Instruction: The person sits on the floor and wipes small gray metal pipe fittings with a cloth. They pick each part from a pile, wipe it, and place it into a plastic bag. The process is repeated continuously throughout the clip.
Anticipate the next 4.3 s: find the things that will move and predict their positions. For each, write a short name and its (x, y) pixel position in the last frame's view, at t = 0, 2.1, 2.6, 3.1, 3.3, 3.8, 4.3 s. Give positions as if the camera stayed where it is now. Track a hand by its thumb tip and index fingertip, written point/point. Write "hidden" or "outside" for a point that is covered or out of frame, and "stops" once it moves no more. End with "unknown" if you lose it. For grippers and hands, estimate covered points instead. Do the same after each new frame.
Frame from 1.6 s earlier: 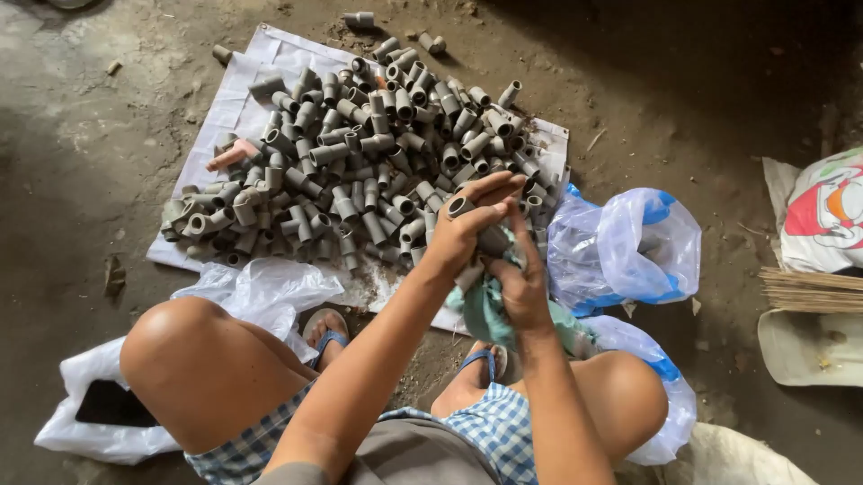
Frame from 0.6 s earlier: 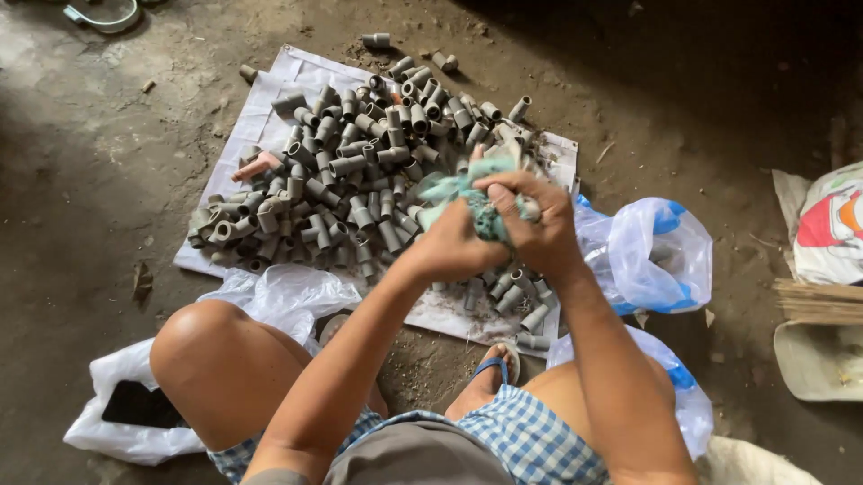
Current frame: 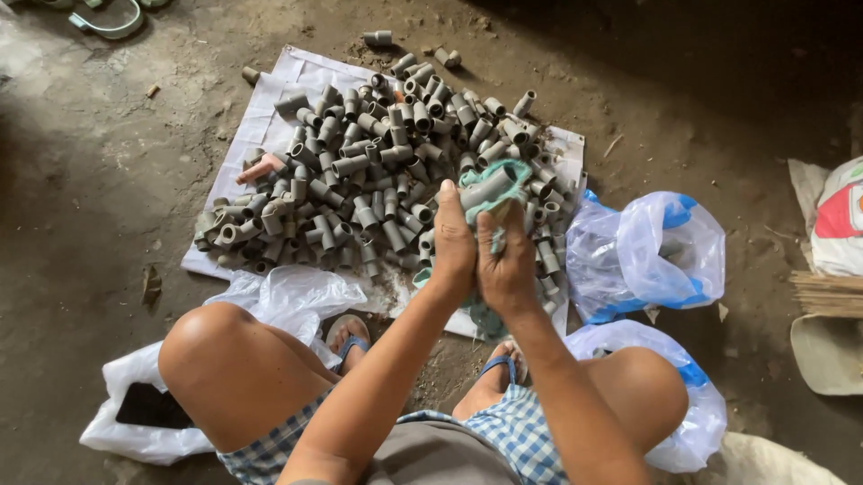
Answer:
teal and white cloth: (494, 216) (743, 481) (754, 388) (776, 191) (579, 150) (505, 256) (498, 226)
gray pipe fitting: hidden (450, 242) (454, 238) (488, 208) (514, 205) (511, 234) (496, 211)
left hand: (459, 177)/(496, 183) (432, 254)/(423, 257) (462, 253)/(445, 252) (488, 227)/(488, 221) (497, 218)/(504, 230) (521, 212)/(498, 235) (490, 185)/(486, 196)
right hand: (494, 216)/(499, 204) (782, 445)/(796, 445) unknown

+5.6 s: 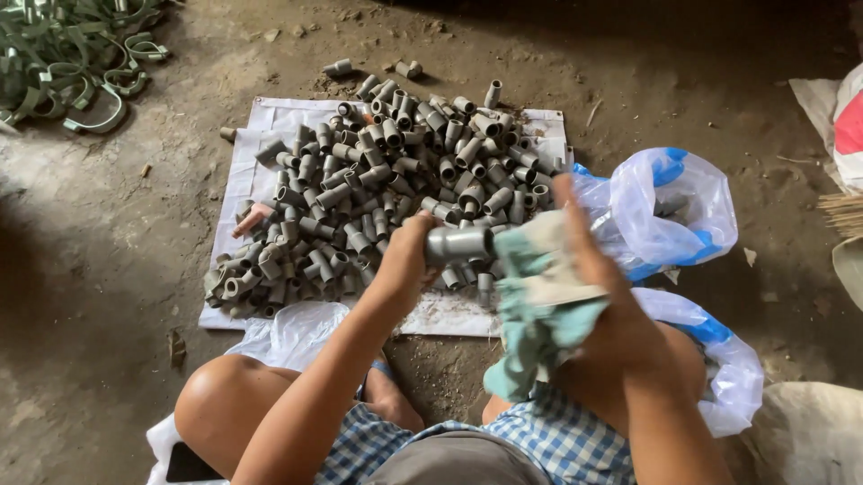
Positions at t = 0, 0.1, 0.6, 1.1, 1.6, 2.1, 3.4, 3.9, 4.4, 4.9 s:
teal and white cloth: (542, 296) (500, 336) (460, 303) (473, 300) (468, 305) (482, 274) (478, 256) (485, 273) (473, 279) (470, 288)
gray pipe fitting: (458, 245) (468, 259) (468, 256) (446, 238) (436, 245) (419, 226) (463, 204) (432, 176) (440, 185) (456, 208)
left hand: (431, 219)/(445, 243) (440, 217)/(447, 248) (431, 239)/(442, 254) (463, 245)/(456, 218) (444, 222)/(447, 187) (460, 228)/(445, 145) (471, 169)/(468, 194) (416, 146)/(430, 146) (441, 153)/(450, 153) (491, 176)/(496, 169)
right hand: (548, 238)/(513, 237) (499, 292)/(485, 237) (471, 276)/(485, 233) (457, 303)/(482, 220) (457, 302)/(492, 207) (444, 274)/(477, 188) (483, 235)/(505, 183) (513, 257)/(546, 204) (499, 282)/(506, 196) (517, 263)/(512, 185)

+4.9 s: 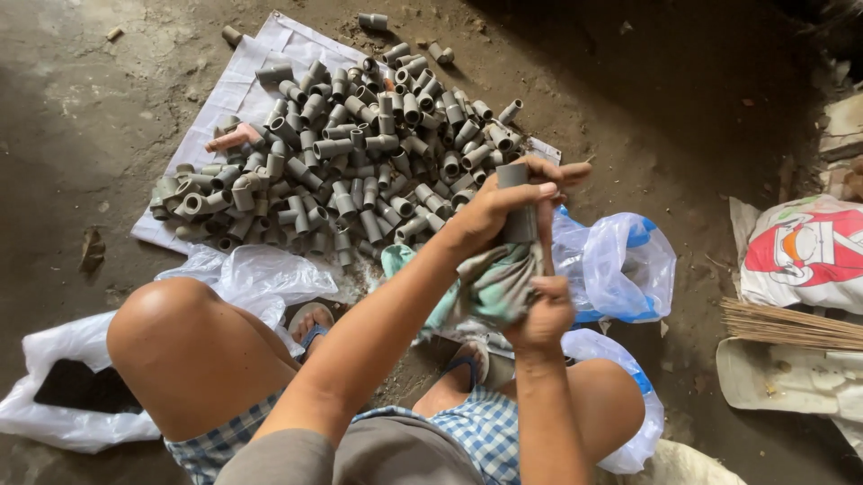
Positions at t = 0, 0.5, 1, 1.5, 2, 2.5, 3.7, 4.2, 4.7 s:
teal and white cloth: (483, 283) (519, 276) (511, 244) (504, 250) (512, 286) (506, 247) (496, 233) (505, 276) (522, 286)
gray pipe fitting: (516, 203) (490, 209) (494, 228) (499, 221) (492, 230) (483, 214) (485, 194) (494, 198) (533, 217)
left hand: (564, 186)/(563, 181) (487, 148)/(509, 185) (490, 180)/(508, 201) (498, 168)/(507, 200) (478, 184)/(493, 203) (500, 192)/(503, 201) (508, 184)/(516, 192) (483, 161)/(495, 179) (571, 200)/(562, 216)
right hand: (541, 273)/(554, 200) (556, 267)/(587, 213) (491, 268)/(477, 241) (502, 260)/(487, 225) (537, 274)/(585, 221) (506, 224)/(518, 216) (479, 202)/(497, 200) (522, 249)/(546, 206) (507, 281)/(582, 208)

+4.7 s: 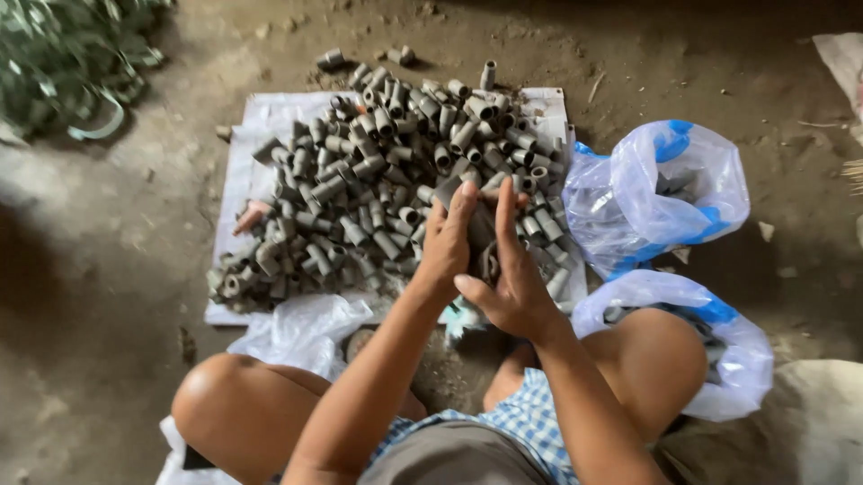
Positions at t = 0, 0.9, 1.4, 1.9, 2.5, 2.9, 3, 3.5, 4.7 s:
teal and white cloth: (475, 276) (428, 302) (438, 277) (456, 266) (473, 294) (471, 275) (463, 285) (434, 310) (484, 288)
gray pipe fitting: (461, 205) (436, 221) (401, 202) (452, 233) (459, 259) (420, 251) (394, 226) (428, 227) (490, 210)
left hand: (489, 172)/(498, 189) (439, 190)/(429, 154) (423, 200)/(412, 184) (471, 272)/(454, 246) (445, 269)/(451, 249) (434, 229)/(435, 242) (393, 201)/(416, 221) (444, 226)/(481, 221) (480, 242)/(478, 205)
right hand: (460, 276)/(507, 175) (435, 248)/(455, 171) (484, 227)/(506, 176) (463, 192)/(461, 206) (476, 276)/(447, 210) (516, 204)/(506, 194) (502, 234)/(508, 191) (439, 272)/(464, 190) (497, 221)/(481, 224)

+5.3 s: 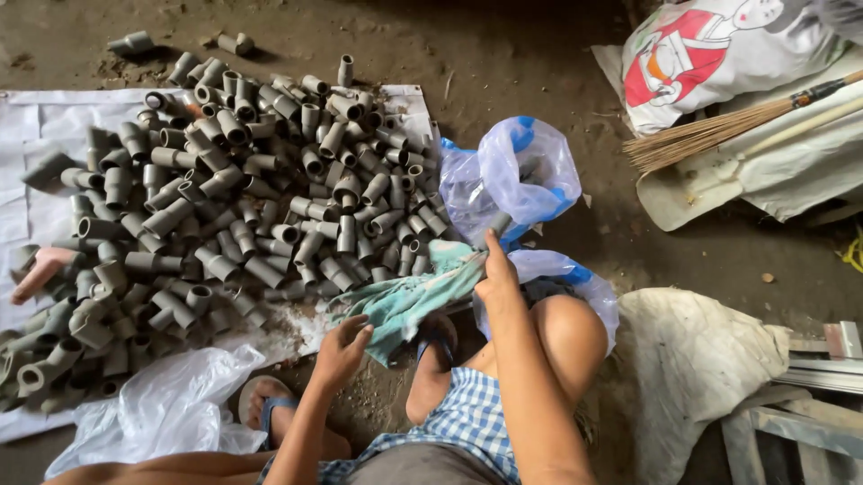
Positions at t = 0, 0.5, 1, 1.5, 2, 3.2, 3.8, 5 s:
teal and white cloth: (415, 294) (467, 247) (469, 244) (455, 226) (465, 212) (394, 265) (390, 287) (373, 285)
gray pipe fitting: (498, 226) (570, 149) hidden hidden hidden hidden hidden hidden
gray pipe fitting: (376, 189) (376, 189) (376, 189) (376, 189) (373, 188) (374, 273) (345, 287) (351, 286)
left hand: (371, 322)/(366, 313) (348, 321)/(352, 316) (357, 324)/(356, 321) (363, 236)/(360, 238) (364, 202)/(363, 205) (373, 269)/(335, 233) (331, 258)/(335, 245) (326, 251)/(333, 241)
right hand: (484, 224)/(481, 239) (566, 147)/(544, 157) (518, 168)/(516, 141) (512, 195)/(486, 165) (513, 195)/(484, 172) (401, 259)/(382, 215) (428, 235)/(404, 227) (383, 302)/(381, 230)

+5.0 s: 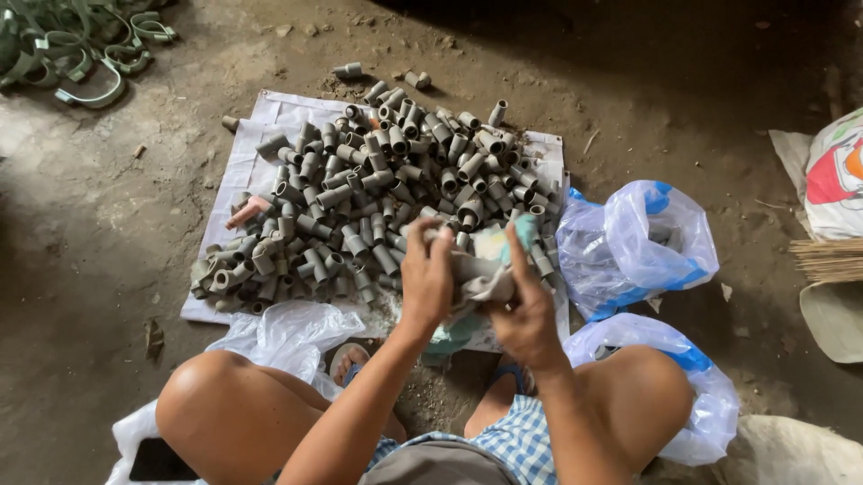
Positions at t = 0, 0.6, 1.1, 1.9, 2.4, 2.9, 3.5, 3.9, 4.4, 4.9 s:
teal and white cloth: (483, 276) (506, 275) (510, 276) (488, 259) (492, 251) (483, 259) (510, 284) (466, 318) (461, 308) (487, 290)
gray pipe fitting: (469, 265) (485, 272) (489, 275) (484, 262) (471, 242) (472, 252) (451, 241) (480, 271) (452, 251) (476, 252)
left hand: (454, 236)/(460, 232) (462, 253)/(472, 245) (474, 267)/(483, 260) (493, 276)/(492, 245) (467, 218)/(476, 221) (487, 248)/(476, 239) (441, 227)/(446, 243) (458, 240)/(465, 254) (446, 241)/(457, 238) (467, 231)/(493, 238)
right hand: (486, 295)/(505, 230) (491, 287)/(516, 234) (497, 276)/(516, 241) (512, 241)/(513, 225) (495, 229)/(510, 196) (501, 245)/(511, 201) (582, 253)/(588, 233) (506, 290)/(527, 225) (491, 299)/(493, 257) (490, 237)/(492, 222)

